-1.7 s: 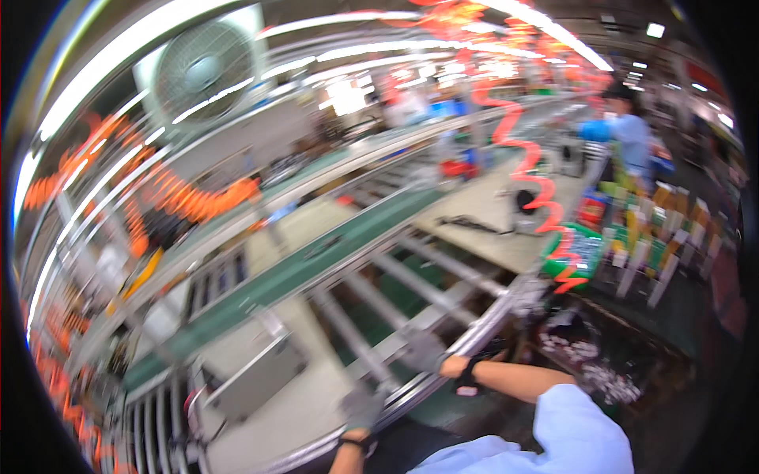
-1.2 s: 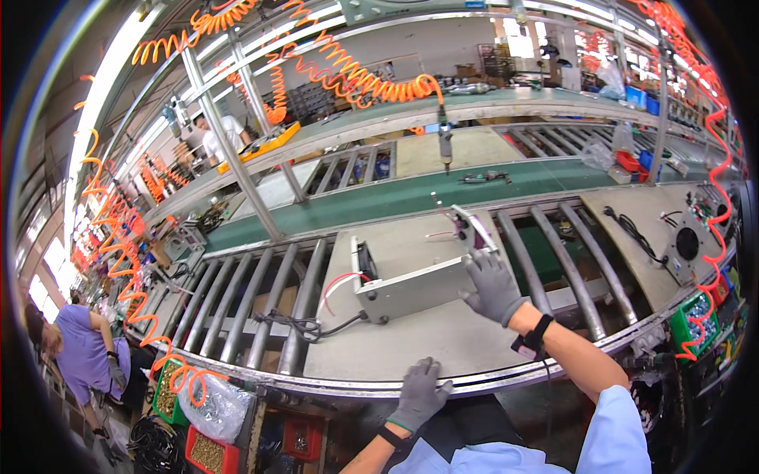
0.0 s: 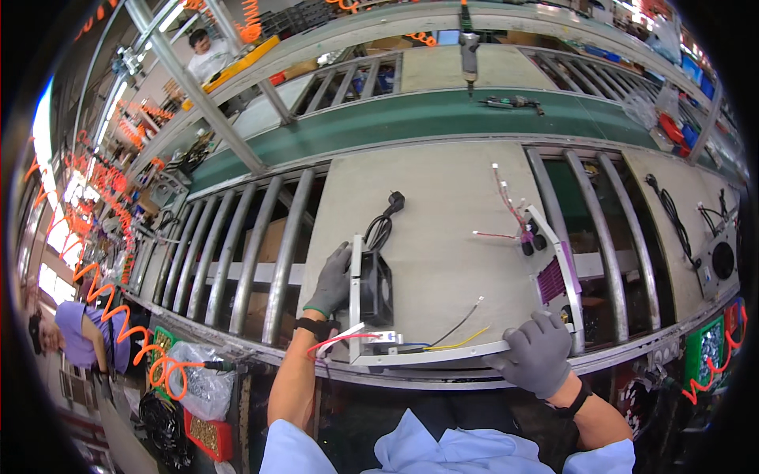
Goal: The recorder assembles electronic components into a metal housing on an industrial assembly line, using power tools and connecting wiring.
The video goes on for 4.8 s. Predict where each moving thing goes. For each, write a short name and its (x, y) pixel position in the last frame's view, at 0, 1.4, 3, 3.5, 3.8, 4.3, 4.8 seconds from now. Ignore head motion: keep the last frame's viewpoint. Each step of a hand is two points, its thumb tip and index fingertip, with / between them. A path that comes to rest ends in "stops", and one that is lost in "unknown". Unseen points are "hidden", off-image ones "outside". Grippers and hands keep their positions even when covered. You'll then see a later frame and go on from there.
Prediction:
gray metal housing with fan and purple panel: (445, 338) (463, 319) (478, 328) stops
silver pneumatic screwdriver with red coiled hose: hidden hidden (675, 379) (675, 379) (675, 379) (667, 361) (667, 364)
left hand: (354, 265)/(351, 246) (221, 444)/(215, 437) (215, 429)/(214, 422) (459, 373)/(465, 363) (469, 357)/(474, 349) (449, 359)/(449, 352) (476, 358)/(471, 356)
right hand: (490, 359)/(512, 340) (488, 293)/(491, 286) outside (472, 310)/(486, 303) (484, 316)/(497, 307) (658, 374)/(675, 357) (661, 373)/(669, 373)

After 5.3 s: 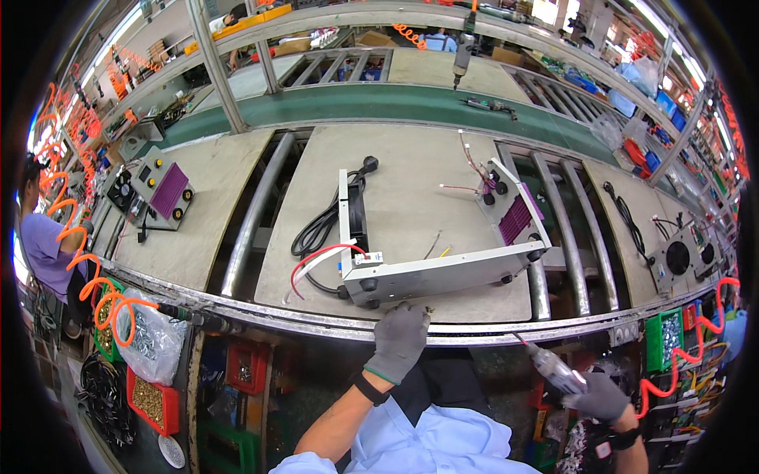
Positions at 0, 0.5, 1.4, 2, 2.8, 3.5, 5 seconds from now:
silver pneumatic screwdriver with red coiled hose: (557, 371) (495, 338) (469, 362) (401, 391) (387, 384) (422, 384) (475, 362)
left hand: (425, 316)/(420, 316) (322, 341)/(318, 337) (311, 360)/(315, 352) (327, 350)/(344, 350) (265, 367)/(272, 359) (154, 347)/(152, 343) (410, 313)/(406, 306)
right hand: (565, 404)/(571, 394) (500, 368)/(504, 369) (471, 397)/(474, 382) (415, 423)/(423, 399) (409, 420)/(401, 389) (436, 419)/(435, 386) (468, 404)/(476, 377)

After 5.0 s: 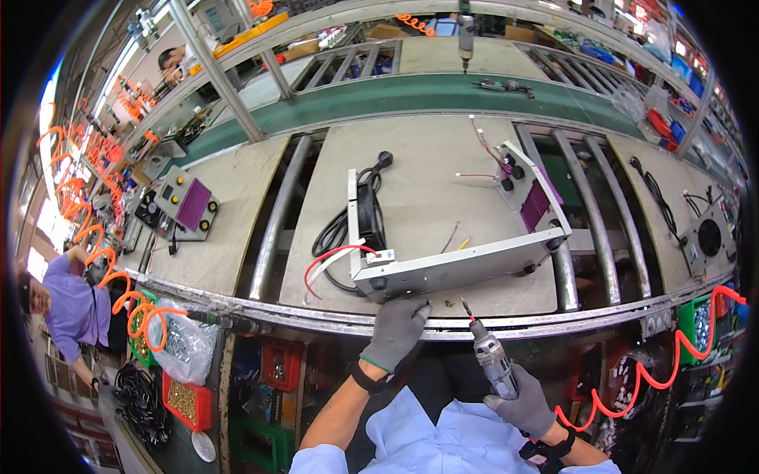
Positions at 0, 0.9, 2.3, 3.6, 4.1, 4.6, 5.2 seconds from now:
silver pneumatic screwdriver with red coiled hose: (493, 359) (477, 356) (448, 353) (435, 355) (434, 353) (489, 367) (487, 368)
left hand: (429, 309)/(427, 301) (190, 354)/(189, 352) (318, 297)/(326, 286) (423, 257)/(419, 262) (423, 258)/(415, 265) (444, 311)/(447, 302) (451, 306)/(451, 301)
right hand: (487, 401)/(498, 373) (472, 398)/(482, 378) (435, 395)/(444, 378) (425, 389)/(428, 390) (425, 384)/(424, 388) (478, 397)/(484, 389) (480, 399)/(484, 391)

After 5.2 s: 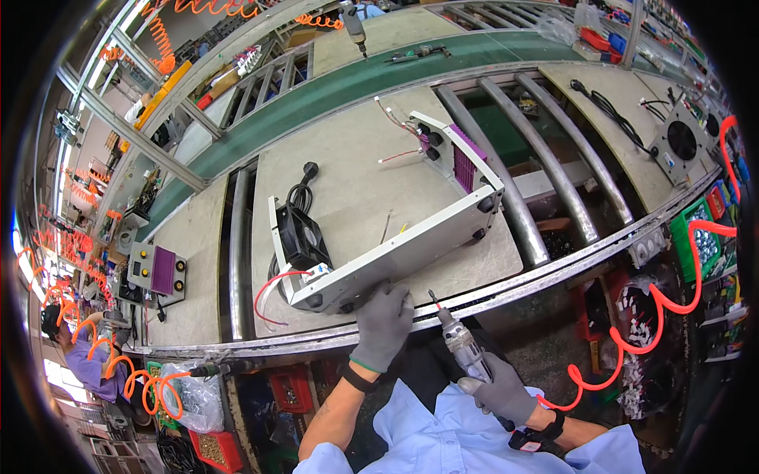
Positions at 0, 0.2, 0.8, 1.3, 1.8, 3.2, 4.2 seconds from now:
silver pneumatic screwdriver with red coiled hose: (464, 348) (462, 351) (454, 369) (449, 373) (429, 347) (417, 348) (413, 344)
left hand: (407, 296)/(407, 291) (404, 302)/(406, 302) (391, 320)/(396, 317) (390, 332)/(398, 330) (380, 316)/(373, 310) (367, 277)/(372, 269) (371, 280)/(372, 273)
right hand: (462, 383)/(469, 371) (463, 389)/(472, 368) (463, 404)/(466, 374) (457, 410)/(458, 391) (432, 380)/(439, 368) (416, 377)/(419, 367) (417, 376)/(416, 367)

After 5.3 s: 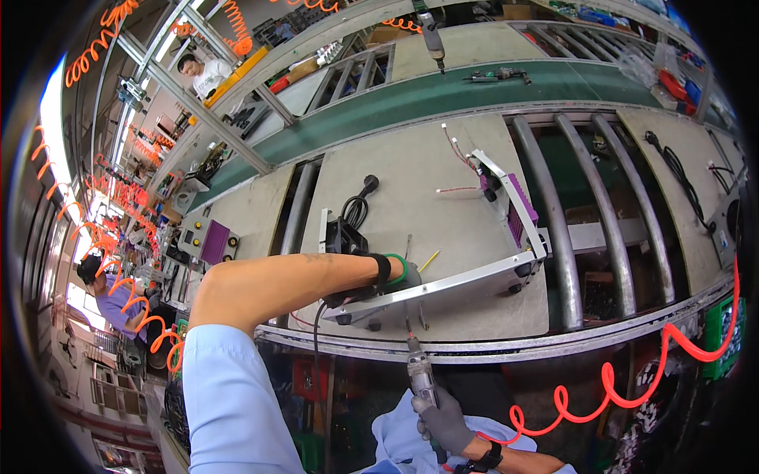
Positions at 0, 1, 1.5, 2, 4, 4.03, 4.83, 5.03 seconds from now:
silver pneumatic screwdriver with red coiled hose: (421, 377) (470, 379) (470, 379) (458, 392) (477, 363) (477, 362) (468, 363) (469, 363)
left hand: (400, 298)/(402, 291) (423, 330)/(424, 329) (430, 325)/(429, 323) (427, 328)/(431, 335) (392, 327)/(398, 315) (392, 317)/(399, 304) (449, 276)/(450, 279) (452, 275)/(451, 277)
right hand: (413, 401)/(417, 398) (459, 411)/(470, 398) (463, 412)/(469, 396) (452, 422)/(464, 401) (465, 402)/(476, 387) (465, 402)/(475, 387) (457, 402)/(462, 394) (457, 401)/(462, 394)

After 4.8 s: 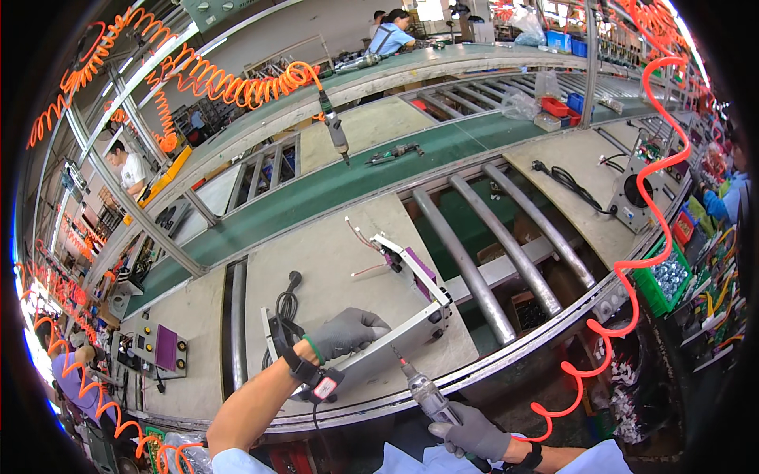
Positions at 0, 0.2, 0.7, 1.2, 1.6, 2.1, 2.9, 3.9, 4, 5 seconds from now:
silver pneumatic screwdriver with red coiled hose: (428, 397) (428, 396) (426, 398) (454, 403) (439, 415) (437, 425) (444, 430) (439, 399) stops
left hand: (387, 336)/(389, 338) (390, 334)/(390, 337) (384, 334)/(384, 336) (386, 387)/(385, 382) (388, 379)/(390, 380) (390, 384)/(394, 392) (393, 394)/(399, 400) (370, 390)/(370, 386) (368, 390)/(370, 385) (386, 338)/(387, 341)
right hand: (431, 427)/(434, 423) (431, 427)/(434, 423) (427, 427)/(431, 423) (453, 431)/(459, 423) (443, 444)/(447, 430) (445, 451)/(448, 435) (457, 454)/(454, 446) (441, 423)/(446, 417) stops

